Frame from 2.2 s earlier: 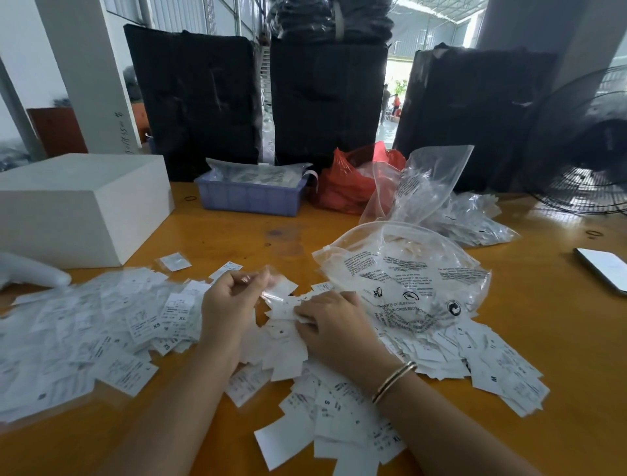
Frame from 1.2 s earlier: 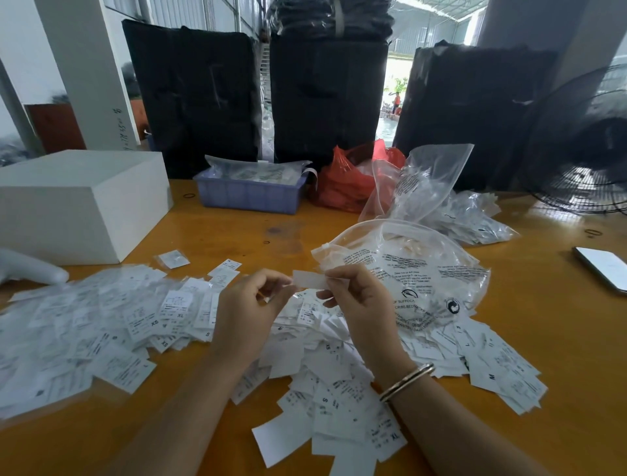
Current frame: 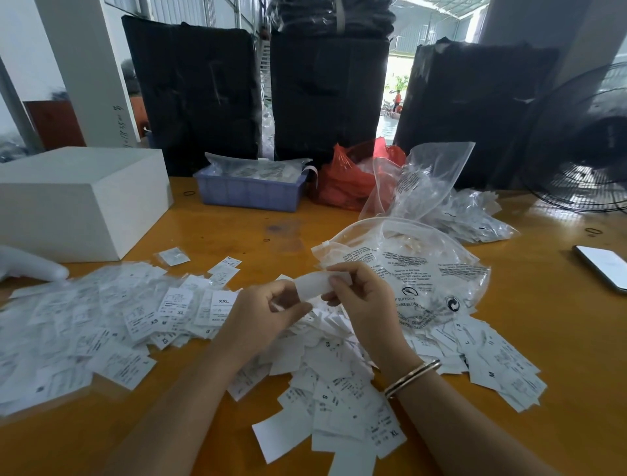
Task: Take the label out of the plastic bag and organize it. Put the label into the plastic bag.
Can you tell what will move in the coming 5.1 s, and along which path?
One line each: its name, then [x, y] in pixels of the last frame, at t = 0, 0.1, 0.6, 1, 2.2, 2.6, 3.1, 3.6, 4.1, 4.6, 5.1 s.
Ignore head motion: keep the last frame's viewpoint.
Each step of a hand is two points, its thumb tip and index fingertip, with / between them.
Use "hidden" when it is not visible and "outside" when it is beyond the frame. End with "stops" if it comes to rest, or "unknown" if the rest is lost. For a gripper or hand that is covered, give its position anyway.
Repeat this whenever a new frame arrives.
white printed label: [319, 285] [318, 286] [309, 292] [293, 317] [317, 355] [222, 271] [206, 282] [189, 294] stops
small clear plastic bag: [300, 292] [298, 293] [302, 296] [293, 317] [315, 355] [222, 271] [206, 282] [189, 294] stops
small clear plastic bag: hidden hidden hidden hidden hidden hidden hidden [360, 240] [304, 277] [277, 282] [270, 277]
left hand: [314, 306]/[311, 295] [311, 302]/[309, 295] [306, 293]/[309, 296] [302, 285]/[315, 289] [320, 351]/[317, 338] [217, 267]/[218, 254] [239, 284]/[251, 275] [306, 286]/[310, 270] [295, 276]/[295, 282] [274, 287]/[285, 273] [275, 276]/[279, 269]
right hand: [332, 279]/[326, 273] [329, 281]/[324, 275] [331, 283]/[327, 278] [313, 300]/[306, 295] [340, 283]/[328, 285] [418, 245]/[404, 229] [406, 265]/[403, 272] [365, 231]/[364, 234] [316, 271]/[318, 271] [303, 304]/[301, 297] [315, 298]/[308, 301]

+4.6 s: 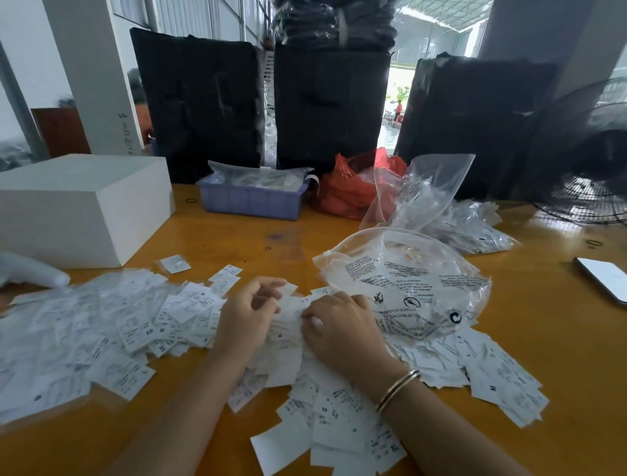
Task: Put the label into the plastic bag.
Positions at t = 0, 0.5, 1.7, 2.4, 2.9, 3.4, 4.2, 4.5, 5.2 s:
small clear plastic bag: [277, 292] [271, 286] [307, 291] [288, 292] [278, 289] [284, 291] [297, 288] [296, 288] [294, 293]
left hand: [274, 297]/[286, 283] [275, 285]/[280, 278] [306, 301]/[321, 312] [295, 296]/[292, 283] [274, 285]/[284, 282] [288, 289]/[288, 277] [295, 292]/[302, 279] [300, 292]/[302, 276] [303, 289]/[307, 292]
right hand: [303, 314]/[302, 306] [315, 308]/[308, 310] [324, 303]/[333, 322] [416, 267]/[421, 253] [346, 345]/[357, 335] [351, 304]/[353, 313] [337, 294]/[333, 298] [328, 297]/[322, 299] [338, 296]/[329, 286]

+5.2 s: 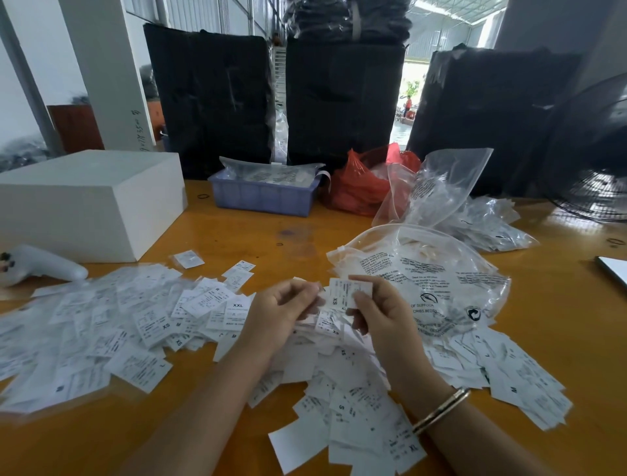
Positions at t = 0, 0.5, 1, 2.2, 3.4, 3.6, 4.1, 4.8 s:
small clear plastic bag: [310, 290] [311, 288] [314, 290] [325, 299] hidden hidden [180, 297] [180, 297]
white printed label: [350, 294] [350, 287] [348, 290] [331, 299] hidden hidden [180, 297] [180, 297]
small clear plastic bag: hidden hidden hidden hidden hidden hidden [324, 290] [300, 291]
left hand: [319, 286]/[323, 289] [324, 284]/[333, 285] [325, 285]/[334, 289] [330, 292]/[338, 288] [237, 290]/[225, 266] [247, 288]/[244, 267] [322, 291]/[334, 293] [307, 294]/[303, 273]
right hand: [354, 293]/[346, 283] [353, 287]/[352, 285] [351, 289]/[350, 292] [329, 302]/[336, 286] [405, 277]/[417, 283] [411, 269]/[415, 283] [333, 285]/[304, 280] [344, 290]/[340, 296]

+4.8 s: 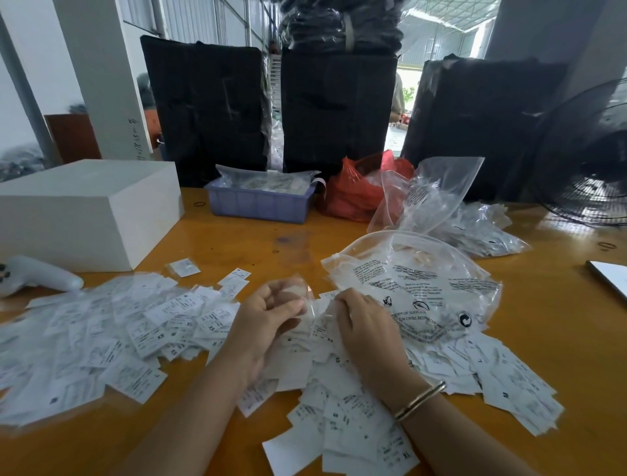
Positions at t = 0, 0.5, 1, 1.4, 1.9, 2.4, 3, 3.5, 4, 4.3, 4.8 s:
small clear plastic bag: [294, 299] [291, 290] [296, 295] [296, 295] [300, 298] [301, 295] [297, 295] [304, 303] [304, 299] [304, 301] [306, 307]
white printed label: hidden [341, 299] [344, 294] [347, 298] [337, 300] [342, 293] [341, 297] [329, 307] [337, 308] stops
left hand: [301, 302]/[297, 281] [296, 295]/[298, 288] [310, 305]/[307, 283] [313, 308]/[315, 287] [314, 305]/[315, 288] [312, 294]/[315, 290] [306, 291]/[314, 292] [310, 292]/[315, 288] [315, 298]/[316, 280] [318, 298]/[318, 280] [312, 292]/[319, 298]
right hand: [338, 297]/[334, 303] [345, 311]/[323, 308] [342, 300]/[338, 272] [343, 294]/[350, 296] [334, 299]/[343, 301] [343, 292]/[350, 298] [340, 296]/[349, 301] [324, 309]/[329, 308] [339, 306]/[333, 306] stops

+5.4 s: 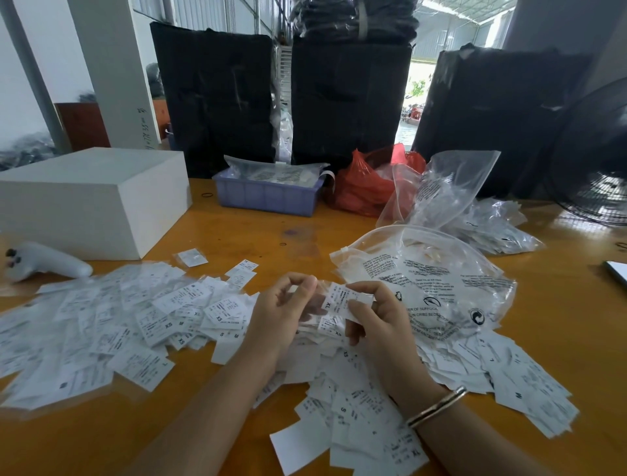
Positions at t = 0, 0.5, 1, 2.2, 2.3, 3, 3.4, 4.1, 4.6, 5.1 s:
small clear plastic bag: [312, 296] [314, 297] [322, 310] [324, 300] [325, 298] [247, 281] hidden hidden hidden hidden
white printed label: [347, 302] [344, 305] [335, 314] [327, 298] [327, 296] [246, 276] hidden hidden hidden hidden
small clear plastic bag: hidden hidden hidden hidden hidden hidden hidden [327, 297] [306, 288] [299, 286]
left hand: [315, 278]/[320, 283] [326, 288]/[328, 296] [329, 284]/[328, 297] [332, 299]/[330, 284] [332, 299]/[330, 283] [251, 273]/[246, 251] [230, 295]/[233, 269] [337, 299]/[337, 300] [304, 289]/[304, 287] [299, 279]/[302, 278]
right hand: [349, 301]/[344, 293] [347, 304]/[341, 296] [337, 305]/[335, 302] [340, 297]/[345, 287] [346, 295]/[346, 288] [420, 245]/[408, 236] [405, 273]/[404, 279] [324, 289]/[330, 293] [321, 328]/[320, 305] [354, 302]/[341, 302]

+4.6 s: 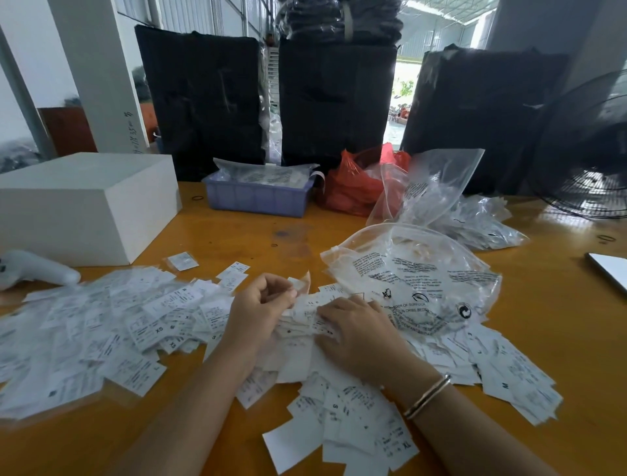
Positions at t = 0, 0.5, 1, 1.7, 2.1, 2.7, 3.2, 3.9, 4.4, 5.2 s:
small clear plastic bag: [297, 288] [289, 286] [301, 292] [304, 298] [307, 293] [304, 288] [307, 287] [307, 287] [305, 290] [284, 290]
white printed label: hidden [339, 301] [348, 271] [345, 285] [345, 285] [339, 289] [349, 281] [350, 276] [337, 288] [284, 290]
left hand: [294, 289]/[295, 287] [289, 279]/[292, 279] [315, 299]/[306, 298] [321, 304]/[315, 301] [316, 298]/[311, 295] [306, 284]/[310, 287] [317, 295]/[311, 290] [315, 292]/[309, 286] [313, 291]/[308, 286] [299, 279]/[297, 283]
right hand: [312, 328]/[311, 305] [344, 301]/[331, 301] [348, 286]/[351, 258] [338, 284]/[339, 284] [340, 285]/[336, 286] [338, 286]/[333, 292] [349, 278]/[347, 280] [349, 275]/[350, 273] [334, 285]/[336, 287] [320, 293]/[311, 284]

